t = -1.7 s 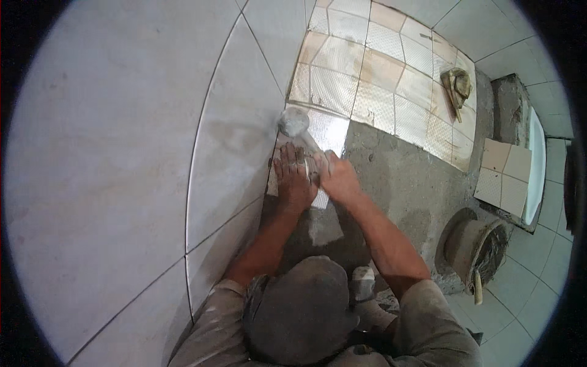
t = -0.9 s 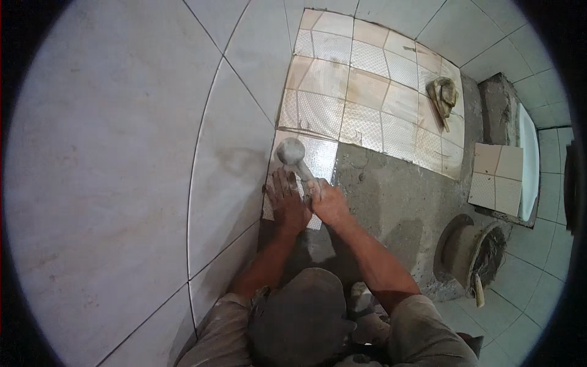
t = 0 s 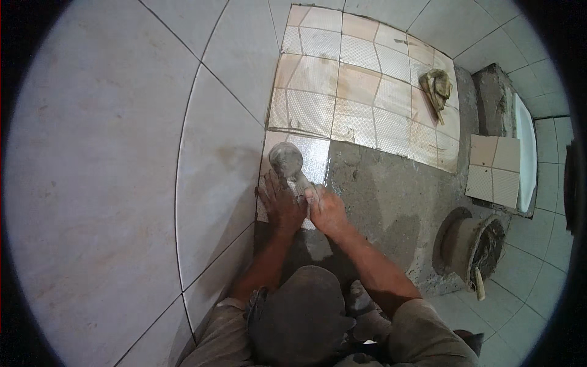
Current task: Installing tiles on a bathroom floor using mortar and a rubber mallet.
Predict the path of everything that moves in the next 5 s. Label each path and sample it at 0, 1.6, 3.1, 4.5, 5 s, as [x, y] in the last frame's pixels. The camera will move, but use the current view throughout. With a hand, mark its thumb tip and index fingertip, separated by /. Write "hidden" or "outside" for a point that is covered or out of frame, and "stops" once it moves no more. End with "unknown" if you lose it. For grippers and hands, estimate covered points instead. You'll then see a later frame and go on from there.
rubber mallet with wooden handle: [293, 171] [296, 169] [324, 189] [318, 201] [302, 217]
left hand: [303, 197]/[279, 175] [303, 194]/[277, 174] [310, 215]/[289, 198] [293, 209]/[280, 196] [273, 172]/[278, 169]
right hand: [306, 195]/[313, 189] [310, 195]/[318, 194] [338, 216]/[343, 218] [333, 226]/[339, 219] [320, 237]/[329, 236]

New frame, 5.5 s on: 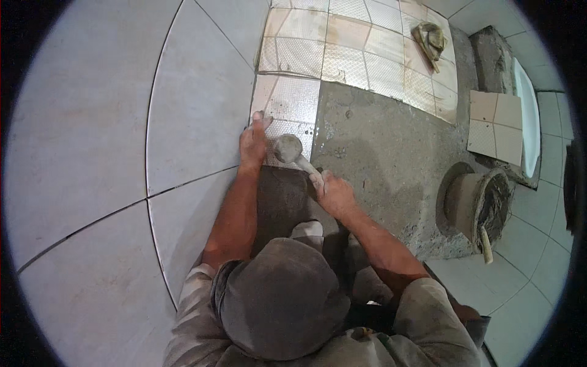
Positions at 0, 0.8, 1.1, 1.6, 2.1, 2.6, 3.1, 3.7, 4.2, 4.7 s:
rubber mallet with wooden handle: [297, 158] [301, 155] [325, 130] [302, 123] [313, 126] [408, 161] stops
left hand: [256, 111]/[262, 113] [259, 114]/[263, 111] [291, 125]/[285, 113] [279, 126]/[272, 114] [277, 127]/[268, 111] [300, 129]/[289, 110] [299, 132]/[291, 120] [289, 127]/[279, 111] [288, 131]/[273, 119] [270, 132]/[267, 135]
right hand: [315, 180]/[326, 182] [316, 178]/[328, 178] [334, 157]/[340, 162] [316, 147]/[325, 149] [326, 150]/[331, 156] [414, 181]/[422, 187] [417, 183]/[427, 183] [425, 178]/[434, 172] [417, 163]/[422, 150] [313, 101]/[326, 89]

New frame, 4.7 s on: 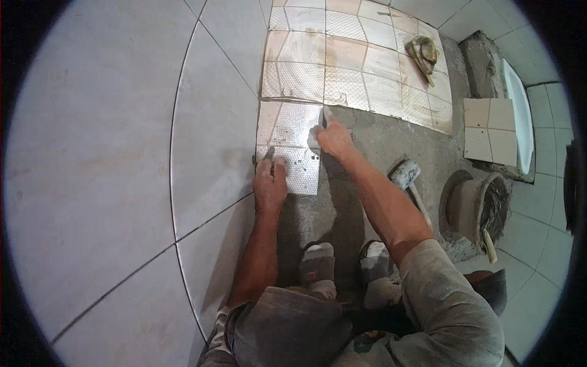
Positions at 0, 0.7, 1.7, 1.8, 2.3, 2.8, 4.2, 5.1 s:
left hand: [278, 161]/[275, 164] [279, 166]/[279, 173] [287, 165]/[287, 161] [286, 162]/[285, 156] [288, 166]/[286, 162] [289, 156]/[293, 157] [277, 150]/[282, 150] [281, 152]/[282, 147]
right hand: [317, 128]/[329, 115] [269, 119]/[269, 97] [298, 126]/[300, 119] [302, 128]/[304, 120] [315, 130]/[315, 117] [361, 121]/[366, 107] [366, 194]/[376, 183] [356, 202]/[359, 195]

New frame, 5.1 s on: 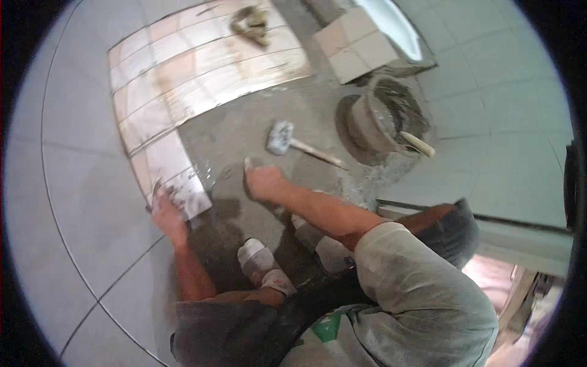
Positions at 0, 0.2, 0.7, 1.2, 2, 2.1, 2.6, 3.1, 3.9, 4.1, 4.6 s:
rubber mallet with wooden handle: [295, 143] [295, 143] [295, 143] [295, 143] [295, 143] [295, 143] [295, 143] [295, 143] [295, 143] [295, 143] [306, 150]
mortar trowel with pale handle: [405, 137] [405, 137] [405, 137] [405, 137] [405, 137] [405, 137] [399, 141] [416, 120] [408, 136] [415, 131] [415, 131]
left hand: [164, 187]/[167, 182] [167, 182]/[168, 175] [180, 128]/[181, 118] [244, 16]/[245, 7] [183, 67]/[167, 65] [172, 61]/[156, 65] [196, 86]/[185, 93] [184, 101]/[163, 102] [207, 106]/[181, 97] [187, 122]/[161, 110] [166, 128]/[141, 114]
right hand: [258, 187]/[259, 180] [271, 188]/[269, 180] [370, 132]/[366, 123] [396, 126]/[401, 115] [390, 132]/[387, 136] [397, 123]/[395, 125] [411, 141]/[413, 140] [424, 119]/[426, 117] [407, 128]/[410, 125] [351, 125]/[354, 121] [315, 163]/[315, 161]

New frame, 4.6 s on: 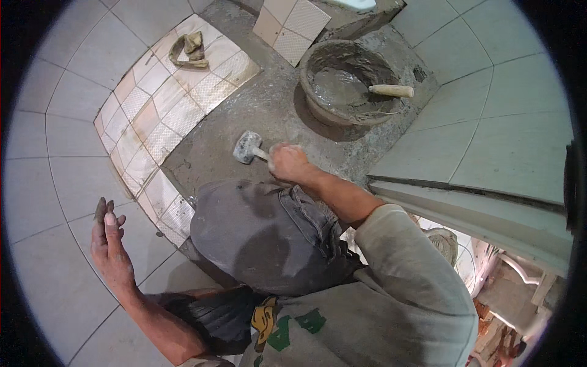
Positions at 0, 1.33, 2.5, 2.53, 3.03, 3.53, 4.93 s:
rubber mallet with wooden handle: [260, 153] [343, 172] stops
mortar trowel with pale handle: [374, 90] [366, 88] [382, 81] [381, 82] [380, 88] [364, 96] [376, 76]
left hand: [104, 216]/[101, 204] [103, 211]/[99, 199] [112, 216]/[108, 204] [113, 217]/[109, 205] [117, 213]/[111, 201] [127, 204]/[123, 193] [126, 203]/[122, 193]
right hand: [275, 161]/[277, 158] [373, 85]/[375, 79] [395, 81]/[396, 77] [394, 82]/[396, 78] [404, 94]/[401, 88] [386, 103]/[385, 98] [398, 85]/[400, 82]

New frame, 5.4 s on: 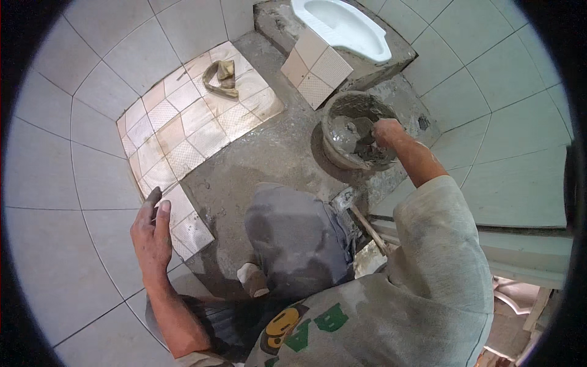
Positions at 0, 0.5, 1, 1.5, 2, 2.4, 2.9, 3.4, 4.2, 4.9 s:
mortar trowel with pale handle: [370, 136] [375, 144] [368, 149] [367, 146] [375, 152] [379, 150] [375, 160] [280, 189] [266, 190] [272, 179]
left hand: [163, 201]/[156, 191] [157, 204]/[149, 195] [143, 203]/[137, 192] [137, 204]/[134, 195] [143, 203]/[139, 193] [149, 201]/[143, 193] [153, 202]/[145, 192] [137, 227]/[126, 212] [129, 248]/[123, 231] [136, 252]/[129, 236]
right hand: [382, 139]/[382, 135] [381, 143]/[382, 141] [373, 153]/[376, 152] [368, 149]/[368, 152] [374, 161]/[374, 165] [377, 158]/[375, 160] [376, 180]/[374, 178] [297, 205]/[295, 194] [287, 202]/[283, 193] [295, 199]/[294, 187]

